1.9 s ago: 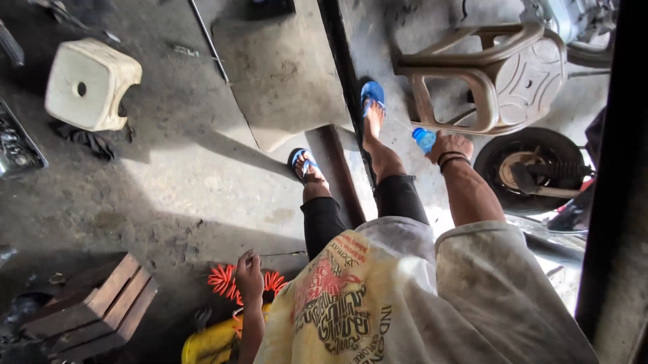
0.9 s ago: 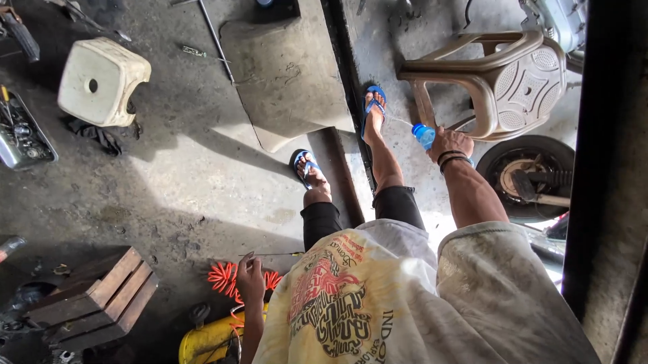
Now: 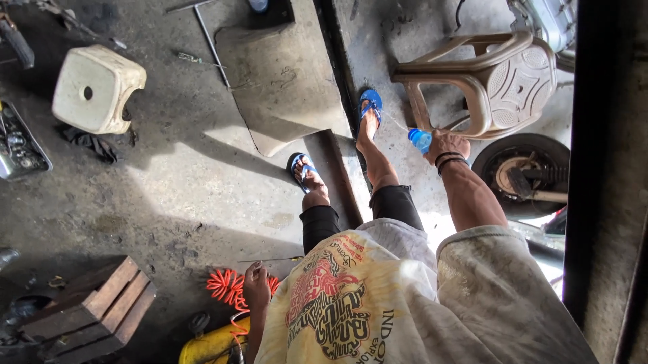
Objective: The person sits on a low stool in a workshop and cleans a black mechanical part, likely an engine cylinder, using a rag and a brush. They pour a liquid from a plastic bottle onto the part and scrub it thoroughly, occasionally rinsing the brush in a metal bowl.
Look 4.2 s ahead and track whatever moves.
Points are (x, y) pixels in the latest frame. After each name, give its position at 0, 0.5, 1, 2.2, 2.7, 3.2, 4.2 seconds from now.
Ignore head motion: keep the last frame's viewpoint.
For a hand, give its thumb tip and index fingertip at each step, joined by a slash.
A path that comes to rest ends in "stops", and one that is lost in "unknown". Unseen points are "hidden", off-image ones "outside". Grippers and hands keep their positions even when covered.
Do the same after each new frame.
blue plastic water bottle: (429, 144) (429, 157) (425, 161) (432, 158) (433, 155) (429, 152) (425, 152)
left hand: (263, 266)/(261, 262) (257, 269)/(257, 264) (255, 270)/(255, 265) (251, 264)/(250, 259) (262, 268)/(259, 264) (262, 264)/(255, 259) (303, 193)/(300, 185)
right hand: (425, 154)/(436, 135) (422, 167)/(428, 149) (420, 167)/(422, 153) (429, 161)/(432, 149) (432, 155)/(432, 140) (428, 153)/(430, 143) (422, 164)/(432, 149)

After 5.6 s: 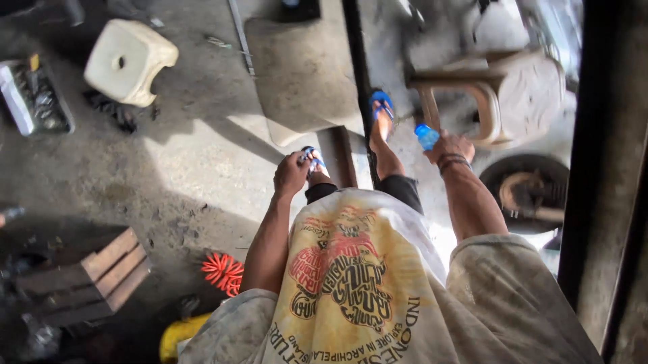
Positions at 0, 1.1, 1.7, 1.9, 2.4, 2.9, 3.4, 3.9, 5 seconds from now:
blue plastic water bottle: (435, 142) (185, 42) outside outside outside outside outside outside (6, 355)
left hand: (307, 161)/(304, 155) (168, 216)/(163, 209) (126, 287)/(128, 286) (75, 307)/(77, 310) outside outside outside outside outside
right hand: (430, 153)/(442, 143) (183, 73)/(189, 0) outside outside outside outside outside outside (4, 342)/(24, 357)

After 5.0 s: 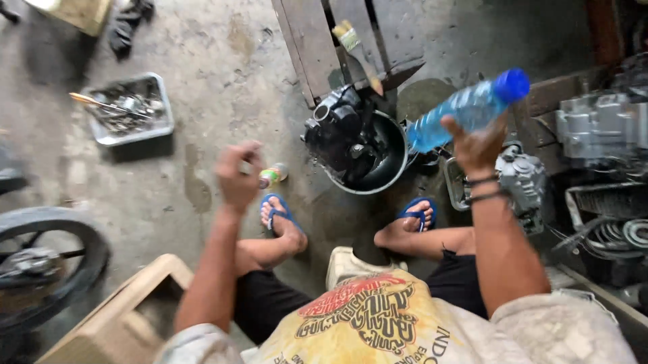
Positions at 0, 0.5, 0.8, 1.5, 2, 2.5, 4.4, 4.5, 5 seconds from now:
blue plastic water bottle: (467, 110) (452, 89) (439, 78) (421, 73) stops
clear bottle with green label and dark cap: (270, 176) (270, 176) (270, 176) (255, 183) (271, 205) (358, 201) hidden (377, 108) (351, 161)
left hand: (259, 158)/(260, 152) (261, 196)/(261, 182) (258, 209)/(257, 183) (252, 198)/(252, 183) (274, 226)/(266, 211) (321, 227)/(318, 214) (269, 204)/(261, 186) (268, 204)/(261, 187) (275, 200)/(268, 186)
right hand: (437, 116)/(485, 93) (442, 82)/(475, 76) (429, 76)/(461, 66) (428, 88)/(452, 58) (423, 106)/(430, 90) (368, 240)/(360, 203) unknown

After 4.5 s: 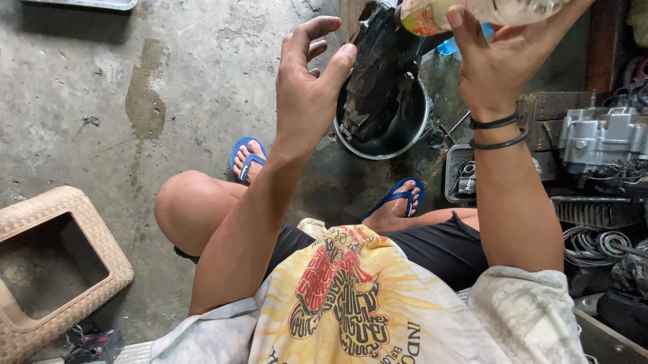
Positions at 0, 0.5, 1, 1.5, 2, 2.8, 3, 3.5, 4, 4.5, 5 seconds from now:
clear bottle with green label and dark cap: (471, 10) (453, 46) (451, 99) (428, 125) (423, 114) (316, 7) (295, 14) (261, 1) outside outside outside
wooden-handled paintbrush: hidden hidden hidden hidden hidden outside outside (417, 80) (410, 82) (406, 68) (412, 58)
left hand: (348, 50)/(338, 26) (357, 49)/(351, 25) (352, 53)/(346, 31) (356, 58)/(349, 35) (403, 143)/(402, 75) (337, 60)/(315, 27) (328, 64)/(299, 25) (312, 60)/(274, 9) (344, 17)/outside (335, 4)/outside (325, 6)/outside
right hand: (456, 13)/outside (424, 73)/(533, 18) (460, 110)/(519, 108) (454, 133)/(466, 136) (459, 115)/(426, 106) outside outside (416, 89)/(414, 79) (411, 81)/(408, 74) (404, 66)/(404, 64) (409, 58)/(409, 59)

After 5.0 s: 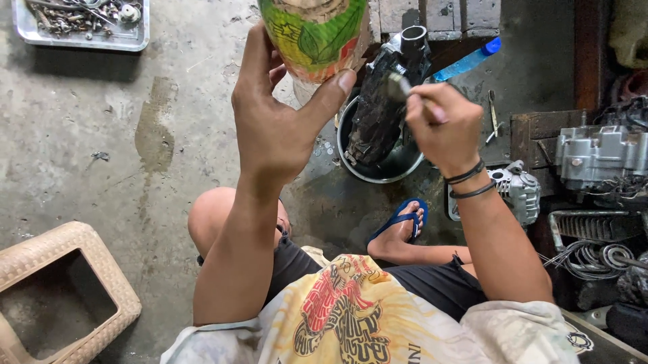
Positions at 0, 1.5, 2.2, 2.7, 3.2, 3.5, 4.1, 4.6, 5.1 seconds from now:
clear bottle with green label and dark cap: (316, 35) (308, 41) (301, 41) (295, 41) (299, 39) (298, 45) (306, 61) (295, 71) (302, 70)
wooden-handled paintbrush: (415, 96) (429, 45) hidden hidden hidden hidden (373, 143) (370, 133) (369, 133)
left hand: (347, 73)/(310, 35) (340, 68)/(295, 30) (336, 67)/(292, 29) (330, 68)/(288, 34) (331, 68)/(290, 28) (331, 71)/(292, 41) (335, 85)/(295, 41) (329, 94)/(286, 56) (334, 92)/(291, 50)
right hand: (413, 98)/(412, 97) (413, 42)/(420, 43) (370, 24)/(404, 34) unknown

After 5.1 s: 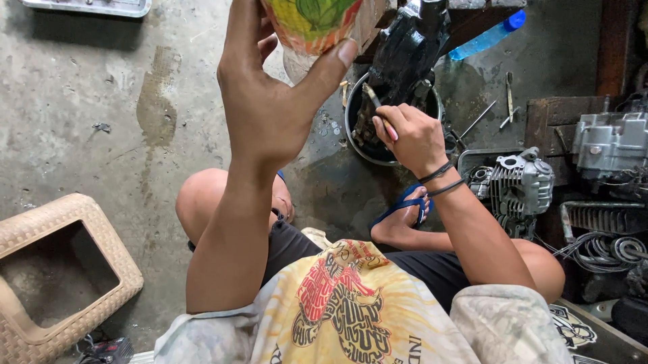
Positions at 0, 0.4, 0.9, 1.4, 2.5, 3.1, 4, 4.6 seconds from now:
clear bottle with green label and dark cap: (312, 18) (309, 20) (313, 19) (309, 19) (327, 1) (409, 13) (350, 63) (350, 51)
wooden-handled paintbrush: (380, 109) (382, 113) (389, 117) (411, 96) hidden (400, 123) (379, 139) (372, 133)
left hand: (347, 46)/outside (343, 49)/(299, 6) (346, 52)/outside (343, 50)/outside (357, 59)/(324, 21) (416, 68)/(405, 30) (346, 117)/(329, 22) (343, 104)/(326, 21)
right hand: (376, 117)/(378, 113) (379, 123)/(382, 112) (386, 123)/(388, 114) (402, 100)/(405, 91) (376, 84)/(384, 87) (394, 127)/(399, 121) (378, 144)/(379, 134) (368, 139)/(370, 130)

